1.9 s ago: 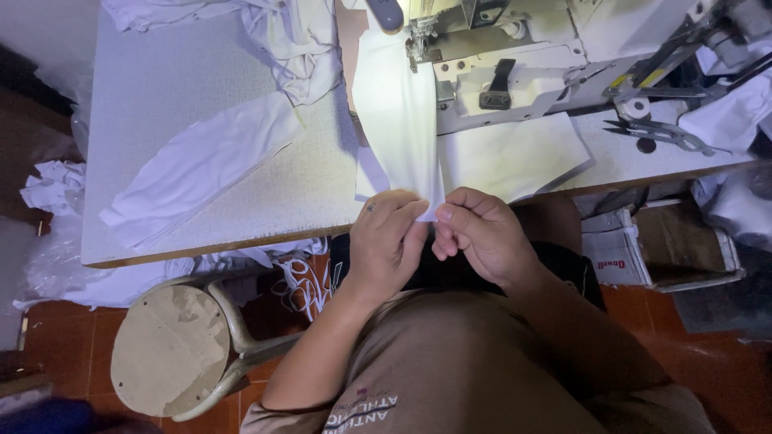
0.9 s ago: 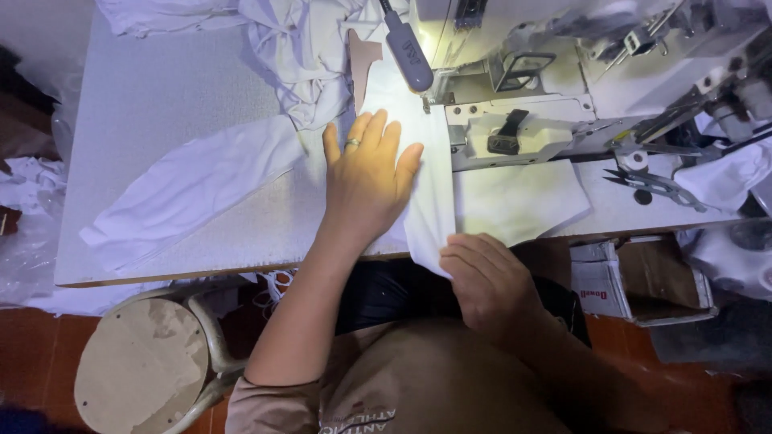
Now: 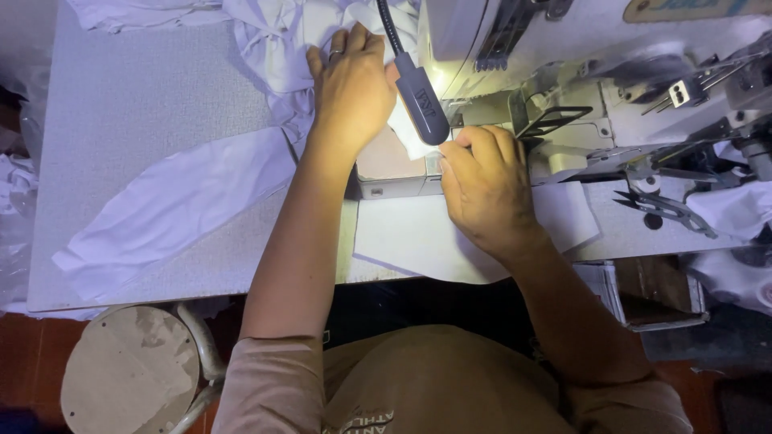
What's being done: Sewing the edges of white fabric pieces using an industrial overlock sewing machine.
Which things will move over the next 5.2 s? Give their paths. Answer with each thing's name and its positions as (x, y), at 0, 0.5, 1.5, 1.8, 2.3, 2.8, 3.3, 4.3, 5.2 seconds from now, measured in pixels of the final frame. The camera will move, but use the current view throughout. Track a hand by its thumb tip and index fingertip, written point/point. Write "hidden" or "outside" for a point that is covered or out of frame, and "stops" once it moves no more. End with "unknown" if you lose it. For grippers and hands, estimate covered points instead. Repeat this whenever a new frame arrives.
white fabric sleeve piece: (398, 102) (382, 63) (391, 82) stops
white fabric sleeve piece: (452, 239) (476, 235) (460, 243) (463, 242) (477, 239) (487, 234) (483, 235) (484, 235) (490, 235)
left hand: (390, 70)/(378, 48) (356, 45)/(357, 56) (329, 255)/(331, 250) (376, 250)/(378, 249) (364, 247)/(370, 249) (385, 250)/(387, 254) (381, 250)/(383, 257) (354, 244)/(352, 234) (430, 275)/(429, 269)
right hand: (447, 163)/(444, 156) (385, 258)/(385, 260) (379, 244)/(377, 244) (392, 243)/(392, 246) (393, 239)/(385, 240) (391, 241)/(385, 247) (392, 246)/(383, 251) (406, 233)/(404, 238) (523, 236)/(526, 212)

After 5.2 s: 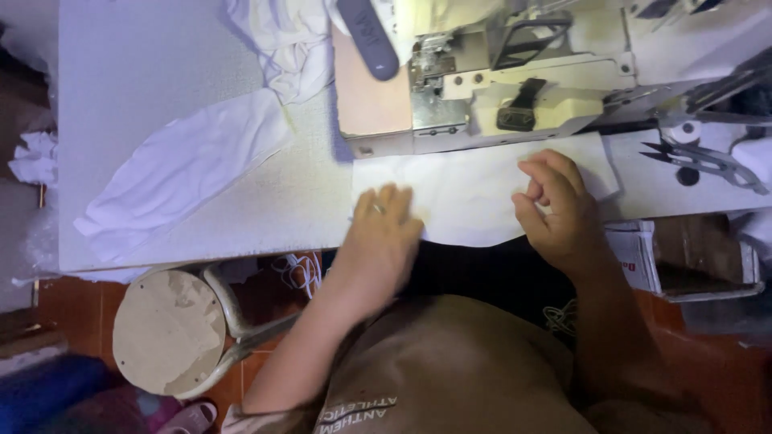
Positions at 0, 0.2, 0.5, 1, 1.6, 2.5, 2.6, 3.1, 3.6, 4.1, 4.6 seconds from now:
white fabric sleeve piece: (480, 193) (527, 249) (474, 191) (480, 176) (464, 178) (463, 168) (460, 167) (370, 223) (421, 193) (431, 181) (430, 177)
left hand: (415, 235)/(415, 230) (456, 382)/(462, 388) (342, 168)/(357, 162) (375, 205)/(385, 205) (361, 207)/(360, 206) (363, 202)/(367, 196) (373, 212)/(365, 190) (342, 126)/(343, 135) (453, 154)/(425, 109) (468, 139)/(425, 87) (467, 130)/(429, 79)
right hand: (518, 193)/(521, 166) (550, 204)/(549, 185) (622, 177)/(605, 175) (587, 209)/(565, 196) (481, 204)/(484, 205) (478, 190)/(473, 189) (472, 200)/(466, 188) (412, 254)/(399, 248) (435, 233)/(422, 239) (441, 224)/(429, 227) (445, 214)/(437, 217)

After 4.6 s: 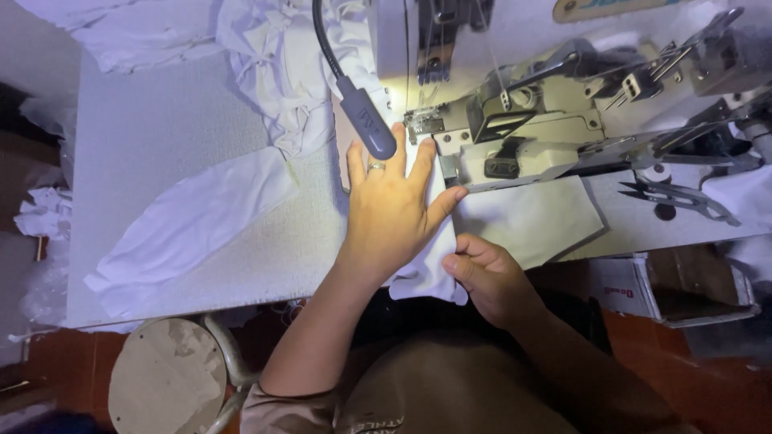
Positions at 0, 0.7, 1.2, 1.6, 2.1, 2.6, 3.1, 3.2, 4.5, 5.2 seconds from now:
white fabric sleeve piece: (432, 229) (422, 227) (395, 185) (395, 186) (390, 201) (389, 212) (388, 207) (385, 214) (384, 132) (372, 78)
white fabric sleeve piece: (507, 221) (507, 221) (507, 221) (507, 221) (507, 221) (507, 221) (507, 221) (507, 221) (507, 221) (471, 238)
left hand: (464, 188)/(427, 144) (382, 178)/(390, 148) (369, 106)/(372, 83) (384, 266)/(388, 230) (414, 293)/(415, 265) (418, 320)/(420, 306) (412, 332)/(422, 320) (413, 332)/(420, 323) (378, 99)/(362, 84) (343, 68)/(349, 63)
right hand: (447, 262)/(440, 264) (450, 286)/(446, 297) (426, 216)/(421, 217) (422, 256)/(415, 247) (429, 301)/(429, 307) (437, 312)/(435, 339) (428, 310)/(432, 296) (425, 311)/(425, 289) (415, 189)/(412, 192) (375, 274)/(374, 280)

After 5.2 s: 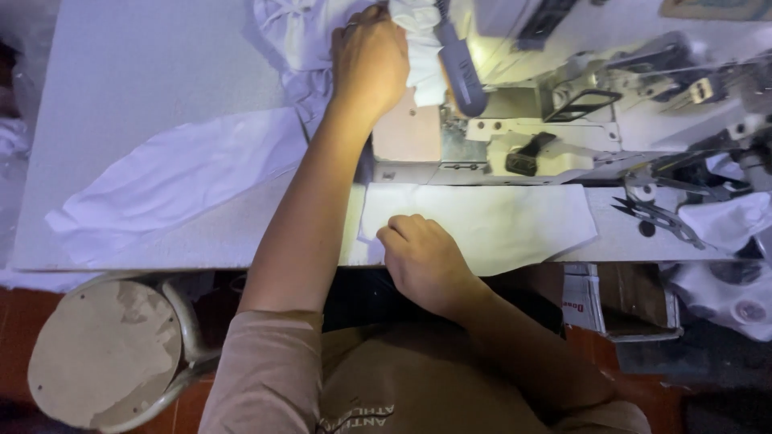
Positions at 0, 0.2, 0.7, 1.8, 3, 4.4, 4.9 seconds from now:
white fabric sleeve piece: (480, 225) (484, 224) (482, 226) (493, 220) (640, 280) (487, 217) (486, 215)
left hand: (394, 30)/(397, 27) (372, 47)/(370, 52) (351, 227)/(347, 214) (393, 204)/(378, 226) (446, 324)/(451, 319) (393, 226)/(389, 226) (390, 218)/(384, 219)
right hand: (396, 243)/(394, 249) (387, 245)/(385, 244) (371, 238)/(374, 240) (467, 246)/(453, 246) outside (494, 237)/(496, 235) (495, 217)/(495, 221)

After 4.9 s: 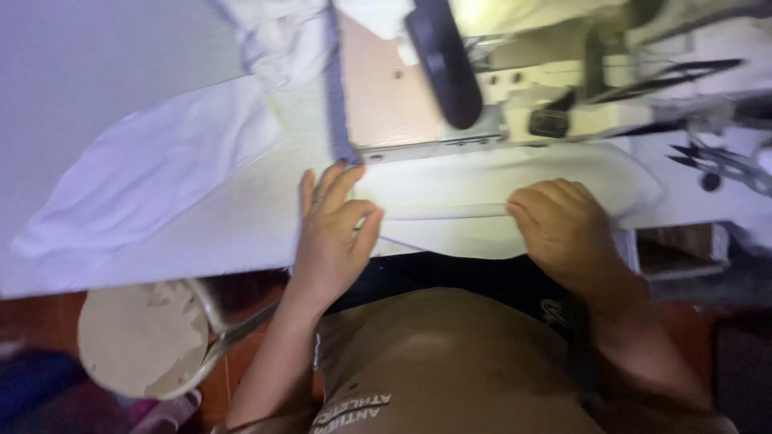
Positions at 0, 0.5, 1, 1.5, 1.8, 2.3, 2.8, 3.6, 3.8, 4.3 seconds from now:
white fabric sleeve piece: (501, 181) (493, 184) (419, 221) (445, 232) (462, 230) (464, 232) (467, 228) (458, 216) (458, 220) (458, 206)
left hand: (380, 212)/(374, 212) (372, 212)/(379, 210) (342, 188)/(342, 189) (439, 128)/(445, 143) (523, 194)/(476, 127) (512, 188)/(458, 123) (520, 176)/(465, 110) (521, 166)/(473, 97) (519, 165)/(473, 96) (453, 143)/(435, 122)
right hand: (509, 201)/(509, 204) (508, 207)/(502, 209) (468, 231)/(458, 228) (456, 261)/(444, 265) (467, 257)/(455, 261) (465, 261)/(448, 263) (478, 250)/(458, 251) (468, 240)/(461, 239) (463, 245)/(460, 241) (471, 251)/(463, 259)

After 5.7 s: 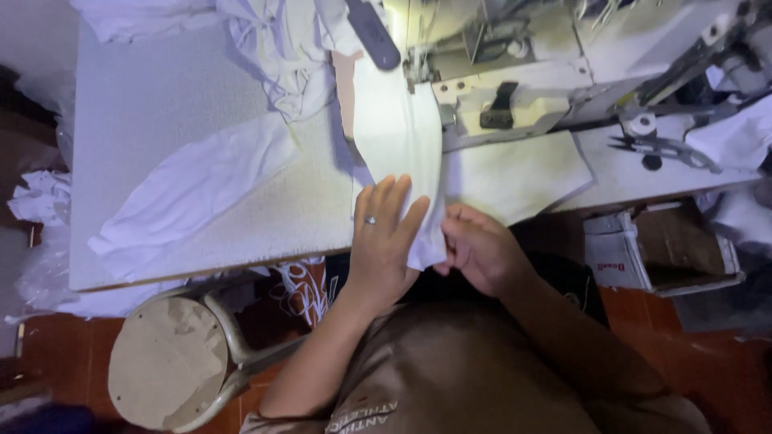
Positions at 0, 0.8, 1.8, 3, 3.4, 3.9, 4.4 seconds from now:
white fabric sleeve piece: (398, 142) (402, 166) (402, 158) (388, 87) (379, 68) (367, 21) (365, 23)
left hand: (422, 232)/(428, 199) (412, 248)/(414, 221) (434, 266)/(425, 235) (362, 59)/(354, 32) (361, 33)/(354, 25) (343, 5)/(343, 18) (342, 3)/(341, 1)
right hand: (444, 221)/(435, 227) (439, 259)/(447, 281) (429, 290)/(417, 272) (434, 137)/(415, 130) (425, 110)/(418, 116) (428, 144)/(426, 119) (493, 186)/(492, 172)

